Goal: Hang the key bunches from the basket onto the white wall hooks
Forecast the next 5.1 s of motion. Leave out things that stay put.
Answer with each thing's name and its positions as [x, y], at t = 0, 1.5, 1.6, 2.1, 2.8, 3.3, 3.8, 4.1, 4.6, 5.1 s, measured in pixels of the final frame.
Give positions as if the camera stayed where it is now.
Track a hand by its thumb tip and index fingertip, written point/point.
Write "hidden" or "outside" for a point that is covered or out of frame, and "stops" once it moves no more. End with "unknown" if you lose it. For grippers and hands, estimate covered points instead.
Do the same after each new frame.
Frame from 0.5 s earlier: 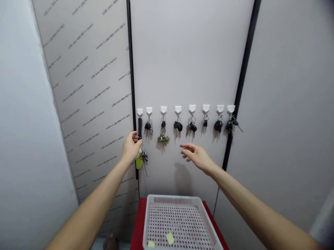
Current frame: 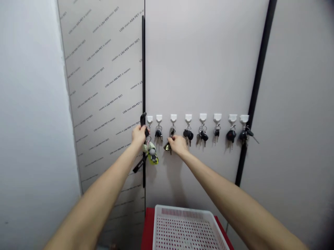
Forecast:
key bunch with lime-green tag and black strap: [150, 151] [170, 235] [171, 235] [174, 241] [191, 225] stops
black-headed key bunch: [159, 134] [156, 125] [155, 126] [139, 147] [201, 238] stops
brass key bunch with black fob: [170, 143] [202, 245] [202, 245] [202, 245] [202, 245] hidden hidden hidden hidden hidden
key bunch with two round black heads: [188, 135] [188, 135] [188, 135] [188, 135] [188, 135] [193, 129] [188, 114] [188, 119] [189, 122] [200, 194]
key bunch with large black heads: [231, 136] [231, 136] [231, 136] [231, 136] [231, 136] [231, 136] [231, 136] [227, 136] [232, 133] [210, 212]
black key bunch with long protruding key: [246, 134] [246, 134] [246, 134] [246, 134] [246, 134] [251, 129] [239, 136] [234, 132] [243, 127] [212, 201]
left hand: [146, 126]/[148, 128] [162, 248]/[167, 246] outside/[168, 248] outside [181, 163]/[176, 157] [199, 123]/[198, 124] [194, 116]/[192, 119] [196, 113]/[194, 117] [193, 124]/[195, 121] [204, 196]/[207, 193]
right hand: [168, 138]/[169, 142] [161, 120]/[160, 125] [161, 120]/[160, 125] [147, 137]/[148, 142] [247, 146]/[241, 140] [258, 127]/[256, 128] [239, 137]/[236, 139] [238, 131]/[234, 132] [241, 124]/[240, 128] [217, 206]/[216, 208]

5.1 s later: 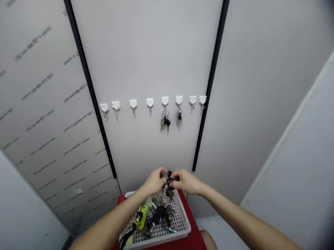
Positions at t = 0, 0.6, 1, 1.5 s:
black key bunch with several rings: [165, 121] [168, 119] [168, 111] [169, 103]
small black key bunch: [180, 117] [179, 117] [173, 103] [176, 117]
left hand: [164, 179]/[168, 175] [169, 122]/[165, 122] [169, 103]/[170, 107] [162, 87]/[165, 87]
right hand: [173, 186]/[173, 188] [180, 118]/[181, 115] [175, 101]/[173, 102] [183, 110]/[180, 108]

